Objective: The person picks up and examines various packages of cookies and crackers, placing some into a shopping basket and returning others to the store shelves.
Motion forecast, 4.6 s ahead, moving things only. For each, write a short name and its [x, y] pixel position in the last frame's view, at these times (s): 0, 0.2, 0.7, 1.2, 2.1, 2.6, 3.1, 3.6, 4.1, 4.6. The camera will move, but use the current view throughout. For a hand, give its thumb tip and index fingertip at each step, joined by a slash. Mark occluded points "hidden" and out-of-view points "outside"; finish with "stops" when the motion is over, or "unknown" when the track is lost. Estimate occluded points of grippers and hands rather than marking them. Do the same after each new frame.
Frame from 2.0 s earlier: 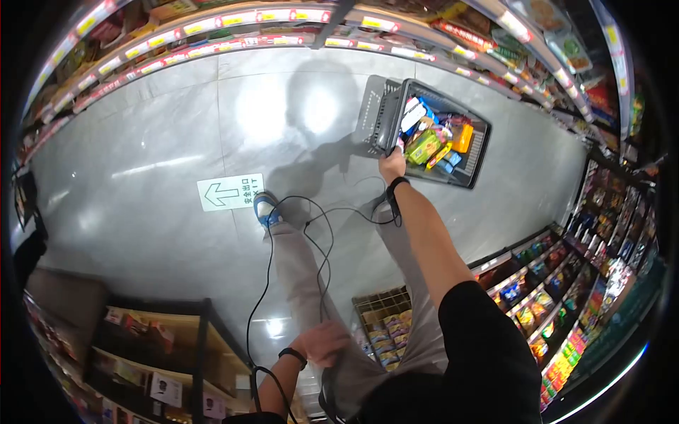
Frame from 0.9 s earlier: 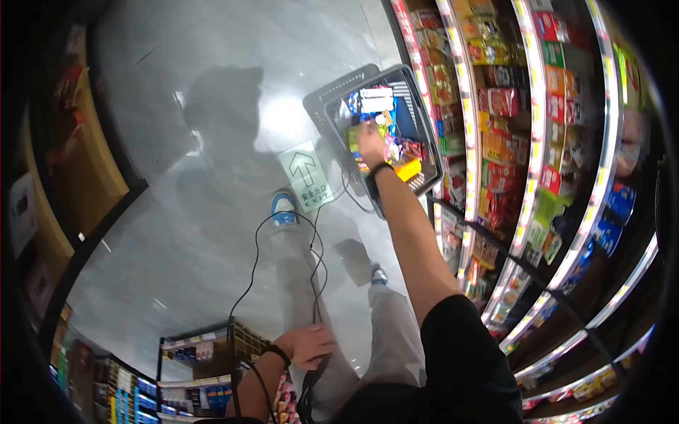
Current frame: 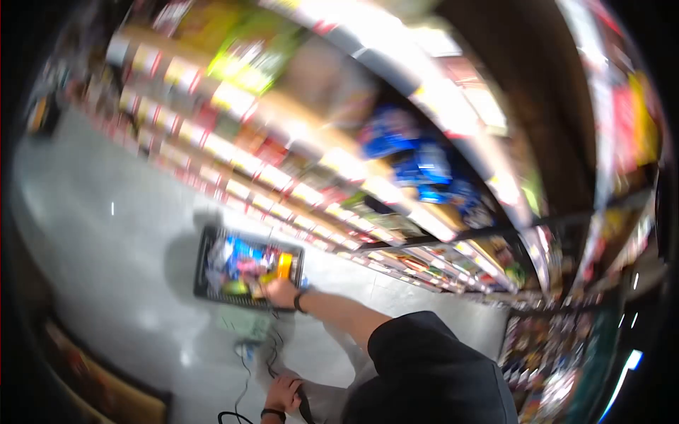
long tan cookie package: [255, 288] [280, 325] [479, 417] [515, 416] [516, 399] [576, 342] [580, 313] [555, 343] [531, 295] [546, 158]
left hand: [301, 394]/[302, 383] [280, 402]/[278, 388] outside outside outside/[553, 390] [626, 341]/[627, 272] [617, 324]/[616, 283] [597, 357]/[604, 314] [558, 319]/[546, 307] [566, 365]/[550, 325]
right hand: [265, 291]/[268, 290] [302, 338]/[302, 336] [510, 421]/[516, 418] [535, 414]/[546, 414] [608, 336]/[602, 317] [602, 326]/[618, 293] [600, 297]/[616, 275] [583, 334]/[609, 309] [592, 315]/[597, 292] [577, 183]/[571, 173]

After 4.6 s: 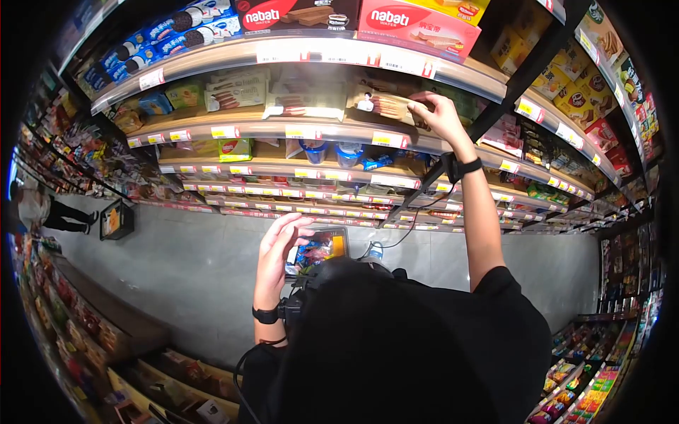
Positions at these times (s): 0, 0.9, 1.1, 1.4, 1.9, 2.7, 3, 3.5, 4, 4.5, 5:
light blue cracker package: hidden hidden hidden [335, 265] [335, 265] [333, 263] [333, 264] [334, 263] [297, 293] [208, 338] [142, 318]
left hand: [291, 227]/[299, 214] [289, 247]/[300, 241] [277, 246]/[276, 238] [292, 300]/[287, 301] [319, 338]/[314, 327] [309, 345]/[316, 337] [306, 348]/[312, 340] [305, 349]/[312, 340] [311, 344]/[312, 335] [233, 347]/[206, 339] [148, 320]/[147, 307]
right hand: [412, 107]/[412, 101] [392, 211]/[394, 208] [384, 273]/[390, 269] [385, 301]/[381, 301] [351, 293]/[356, 299] [341, 272]/[344, 269] [338, 271]/[342, 272] [340, 274]/[343, 274] [310, 299]/[315, 299] [215, 336]/[222, 337] [170, 330]/[169, 313]

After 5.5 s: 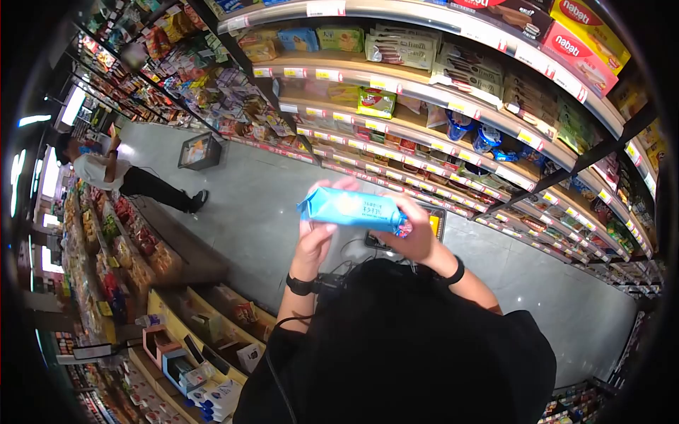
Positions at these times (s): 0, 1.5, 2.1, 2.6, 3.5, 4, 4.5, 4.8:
light blue cracker package: [353, 210] [246, 131] [279, 61] [294, 48] [284, 50] stops
left hand: [333, 224]/[332, 180] [226, 143]/[232, 106] [226, 79]/[248, 71] [228, 93]/[242, 93] [240, 98]/[253, 100] [291, 127]/[298, 136] [336, 176]/[337, 178] [323, 214]/[328, 214]
right hand: [378, 230]/[381, 200] [268, 151]/[251, 139] [280, 70]/[292, 59] [297, 51]/[309, 41] [292, 51]/[304, 43] [323, 186]/[333, 187] [345, 256]/[346, 260] [384, 255]/[380, 258]

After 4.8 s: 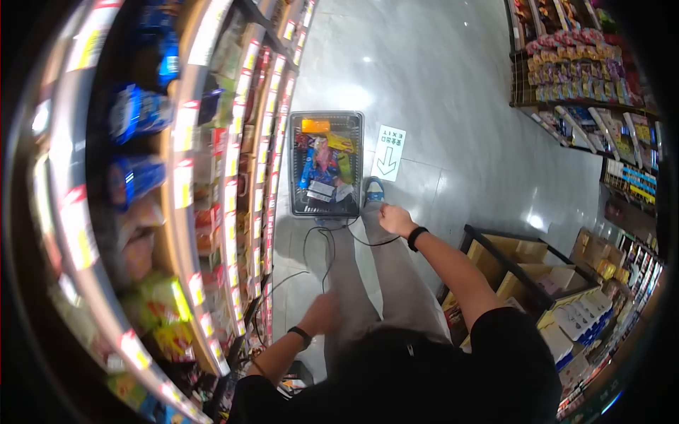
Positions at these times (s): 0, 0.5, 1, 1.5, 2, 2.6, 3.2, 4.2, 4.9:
green cracker package: [346, 169] [343, 163] [335, 176] [345, 249] outside outside outside outside outside
left hand: [340, 317]/[338, 306] [340, 318]/[354, 305] [342, 315]/[354, 301] [369, 301]/[360, 290] outside outside outside outside outside
right hand: [378, 213]/[383, 215] [341, 165]/[350, 164] [340, 176]/[343, 180] [358, 259]/[362, 256] outside outside outside outside outside

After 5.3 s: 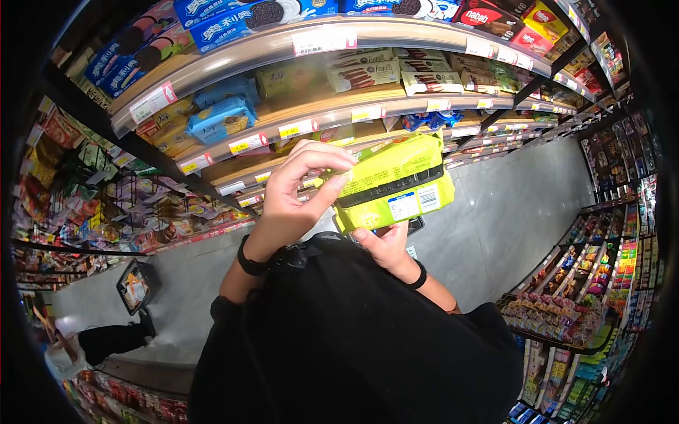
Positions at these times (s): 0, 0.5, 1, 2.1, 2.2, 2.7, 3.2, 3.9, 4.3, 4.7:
green cracker package: [392, 184] [346, 187] [345, 200] [287, 96] stops
brown and white Nabati wafer pack: [361, 228] [361, 228] [361, 228] [361, 228] [361, 228] [361, 228] [361, 228] [361, 228] [372, 227] [414, 243]
left hand: [339, 181]/[345, 163] [306, 212]/[310, 158] [326, 220]/[325, 183] [200, 228]/[221, 216] [206, 221]/[228, 211] [334, 222]/[344, 219] [353, 224]/[351, 224] [342, 287]/[352, 289] [345, 282]/[353, 282] [368, 286]/[365, 282]
right hand: [351, 230]/[361, 191] [386, 187]/[392, 158] [376, 160]/[382, 125] [293, 100]/[285, 71] [300, 102]/[298, 73] [419, 257]/[430, 252] [413, 290]/[417, 290] [363, 231]/[375, 224] [364, 229]/[379, 222] [410, 250]/[422, 235]

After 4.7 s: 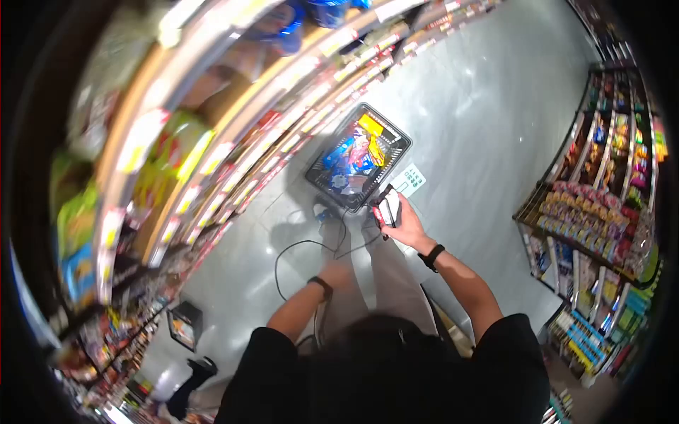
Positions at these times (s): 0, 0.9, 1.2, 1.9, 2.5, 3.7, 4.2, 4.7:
brown and white Nabati wafer pack: [388, 208] outside outside [182, 388] [146, 294] [142, 296] [145, 243] hidden
left hand: [350, 280]/[347, 273] outside outside [176, 404]/[174, 383] [182, 385]/[167, 366] [137, 328]/[139, 313] [138, 351]/[139, 339] [150, 349]/[154, 337]
right hand: [383, 227]/[396, 192] outside outside [213, 416]/[190, 407] [137, 300]/[142, 287] [151, 293]/[149, 285] [136, 246]/[132, 229] [138, 249]/[137, 235]

